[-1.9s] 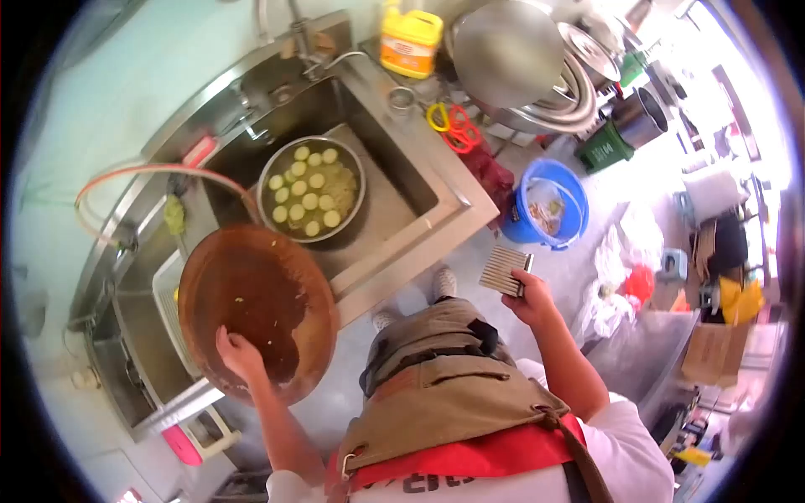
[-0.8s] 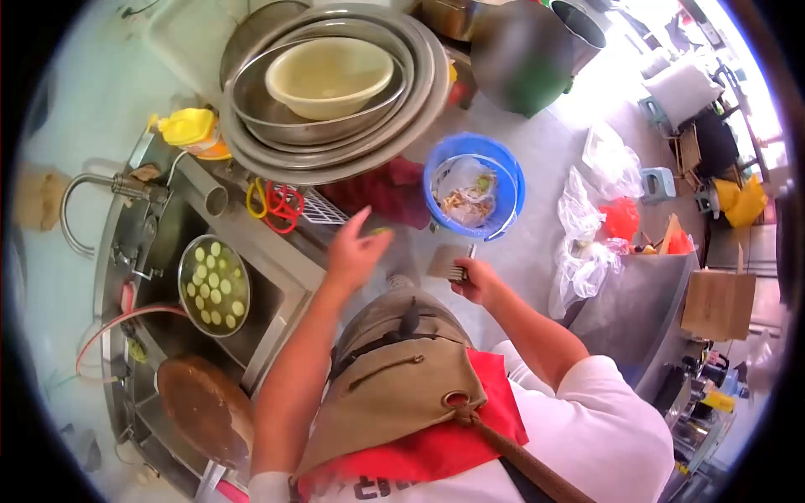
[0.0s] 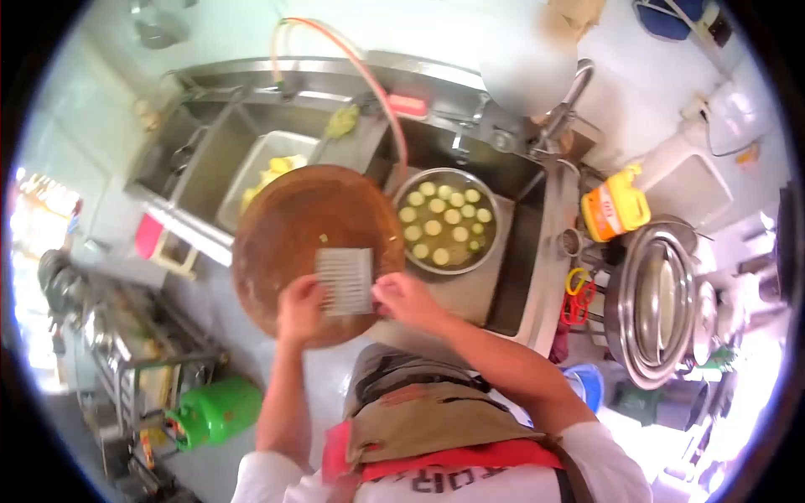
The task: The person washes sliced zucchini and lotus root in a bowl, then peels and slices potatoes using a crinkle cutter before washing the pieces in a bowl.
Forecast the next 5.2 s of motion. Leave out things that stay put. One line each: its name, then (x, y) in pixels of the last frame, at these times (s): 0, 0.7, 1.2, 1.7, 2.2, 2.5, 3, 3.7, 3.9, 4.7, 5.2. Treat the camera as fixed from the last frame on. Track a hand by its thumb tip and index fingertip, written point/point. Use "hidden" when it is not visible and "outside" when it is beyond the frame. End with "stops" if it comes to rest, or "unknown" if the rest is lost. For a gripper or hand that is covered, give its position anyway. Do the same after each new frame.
metal crinkle cutter: (345, 280) (297, 272) stops
left hand: (324, 289)/(327, 284) (461, 268)/(449, 251) (434, 210)/(419, 215) (427, 236)/(416, 246) (443, 219)/(435, 215) (457, 243)/(437, 221) (417, 228)/(411, 234) (460, 266)/(437, 237) (439, 244)/(416, 235) (436, 231)/(427, 235) (445, 236)/(436, 239)
right hand: (383, 287)/(385, 288) (463, 217)/(471, 209) (433, 222)/(435, 220) (442, 192)/(450, 184) (451, 229)/(448, 210) (455, 240)/(452, 218) (457, 206)/(466, 210) (460, 261)/(449, 237) (451, 245)/(449, 229) (443, 220)/(447, 223) (452, 258)/(458, 257)

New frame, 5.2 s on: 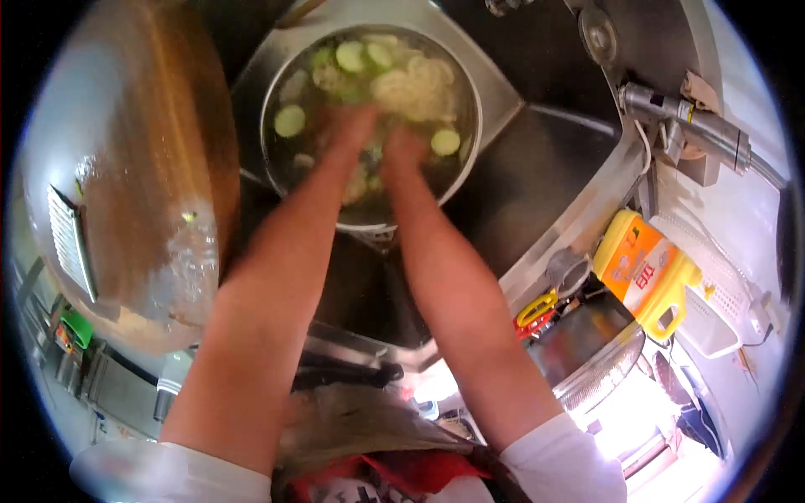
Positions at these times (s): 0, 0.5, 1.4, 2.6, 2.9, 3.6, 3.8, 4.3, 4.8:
steel bowl of sliced vegetables: (371, 127) (371, 127) (371, 127) (371, 127) (370, 103) (407, 170) (430, 208) (439, 350) (419, 389)
left hand: (374, 121)/(358, 112) (333, 153)/(320, 139) (335, 59)/(307, 73) (308, 110)/(283, 91) (272, 131)/(255, 138) (277, 191)/(276, 194) (291, 222)/(295, 216) (265, 324)/(285, 304) (311, 328)/(317, 316)
right hand: (376, 147)/(387, 145) (365, 247)/(371, 233) (407, 41)/(418, 42) (386, 128)/(398, 121) (468, 76)/(481, 78) (537, 113)/(529, 140) (576, 151)/(561, 176) (583, 321)/(563, 320) (520, 398)/(509, 398)

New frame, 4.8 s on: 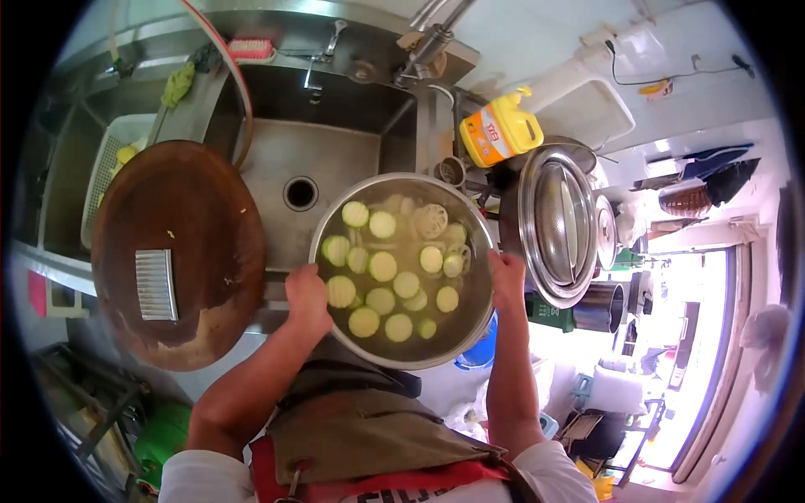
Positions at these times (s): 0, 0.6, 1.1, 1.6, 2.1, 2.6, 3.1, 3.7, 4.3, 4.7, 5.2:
steel bowl of sliced vegetables: (402, 270) (424, 259) (421, 263) (420, 265) (421, 265) (431, 279) (427, 285) (432, 290) (420, 267) (417, 264) (421, 259)
lotus root slice: hidden hidden hidden hidden hidden (300, 204) (327, 209) hidden hidden hidden hidden
round zucchini slice: hidden hidden hidden hidden hidden (331, 200) (331, 200) (333, 174) (338, 129) hidden hidden
left hand: (320, 273)/(323, 273) (333, 260)/(330, 257) (386, 237)/(383, 228) (430, 239)/(431, 200) (394, 196)/(382, 171) (356, 218)/(354, 216) (331, 221)/(327, 216) (370, 214)/(371, 211) (354, 136)/(338, 137) (405, 234)/(402, 211) (422, 229)/(430, 191)
right hand: (490, 250)/(488, 259) (496, 256)/(498, 257) (494, 262)/(500, 263) (495, 287)/(491, 282) (494, 283)/(493, 277) (494, 289)/(493, 282) (496, 291)/(491, 279) (494, 291)/(491, 279) (490, 288)/(487, 277) (491, 294)/(486, 283) (496, 282)/(486, 275)

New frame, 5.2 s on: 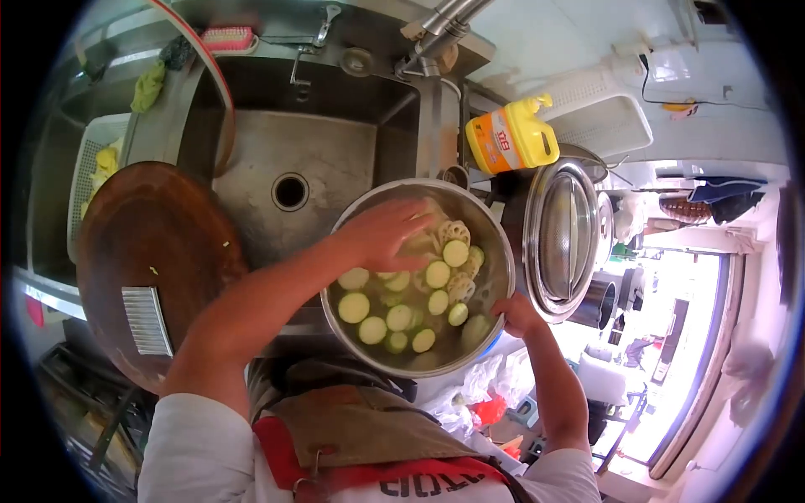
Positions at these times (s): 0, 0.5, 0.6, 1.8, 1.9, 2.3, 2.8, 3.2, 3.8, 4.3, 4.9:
steel bowl of sliced vegetables: (418, 278) (414, 281) (416, 280) (421, 279) (419, 278) (415, 275) (412, 274) (403, 270) (397, 266) stops
left hand: (422, 265)/(432, 220) (414, 254)/(414, 216) (418, 259)/(425, 214) (423, 257)/(425, 222) (419, 256)/(422, 221) (415, 252)/(419, 220) (409, 248)/(414, 216) (406, 245)/(411, 215) (400, 243)/(407, 211) stops
right hand: (494, 308)/(484, 298) (490, 315)/(484, 297) (491, 315)/(484, 298) (502, 300)/(497, 288) (500, 298)/(493, 282) (497, 296)/(491, 274) (496, 289)/(485, 273) (486, 282)/(476, 268) (483, 269)/(472, 262) (484, 264)/(474, 261) (481, 258)/(475, 257)

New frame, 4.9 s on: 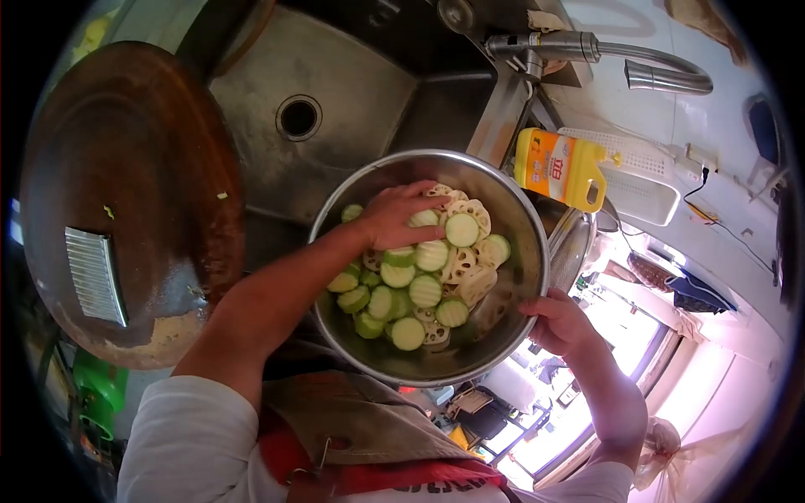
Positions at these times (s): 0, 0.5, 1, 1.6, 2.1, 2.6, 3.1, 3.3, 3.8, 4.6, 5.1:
steel bowl of sliced vegetables: (429, 268) (430, 269) (434, 284) (431, 291) (431, 289) (428, 286) (427, 287) (429, 288) (423, 287) (418, 310) (404, 468)
right hand: (526, 303)/(516, 295) (521, 313)/(514, 303) (519, 331)/(511, 319) (529, 337)/(514, 323) (530, 334)/(516, 321) (531, 326)/(516, 320) (530, 327)/(515, 322) (530, 329)/(515, 321) (530, 320)/(518, 319) (484, 357)/(479, 340) (435, 428)/(433, 412)

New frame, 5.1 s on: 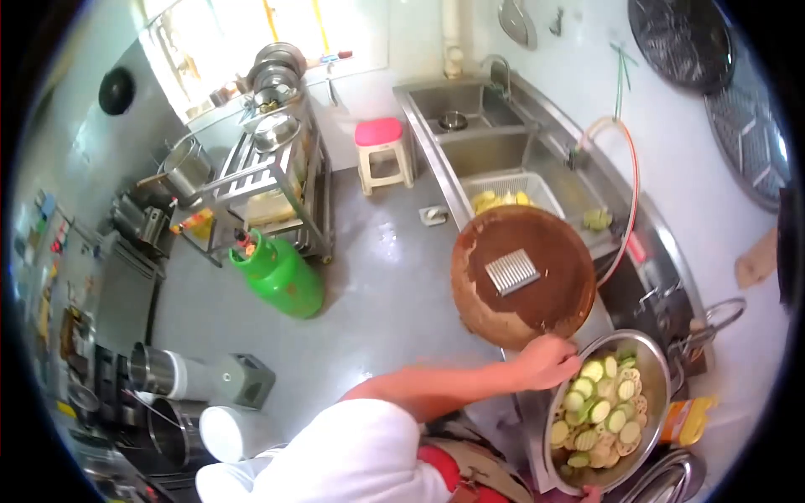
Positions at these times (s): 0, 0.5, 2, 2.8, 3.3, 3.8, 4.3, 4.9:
metal crinkle cutter: (512, 272) (512, 272) (512, 272) (512, 272) (512, 272) (515, 271) (575, 309) (568, 321)
steel bowl of sliced vegetables: (608, 412) (427, 250) (228, 139) (251, 131) (251, 131) hidden hidden hidden
peeled yellow potato: (522, 199) (522, 199) (522, 199) (522, 199) (522, 199) (522, 199) (546, 221) (504, 174)
left hand: (574, 360)/(565, 364) (361, 264)/(394, 284) (231, 158)/(232, 159) (249, 156)/(251, 156) (397, 145)/(395, 151) (521, 223)/(526, 217) (539, 231)/(542, 219) (500, 166)/(501, 171)
right hand: (576, 486)/(588, 467) (488, 364)/(495, 352) (385, 151)/(385, 154) (389, 168)/(387, 172) (456, 206)/(453, 213) (509, 258)/(527, 281) (578, 304)/(577, 317) (576, 322)/(578, 338)

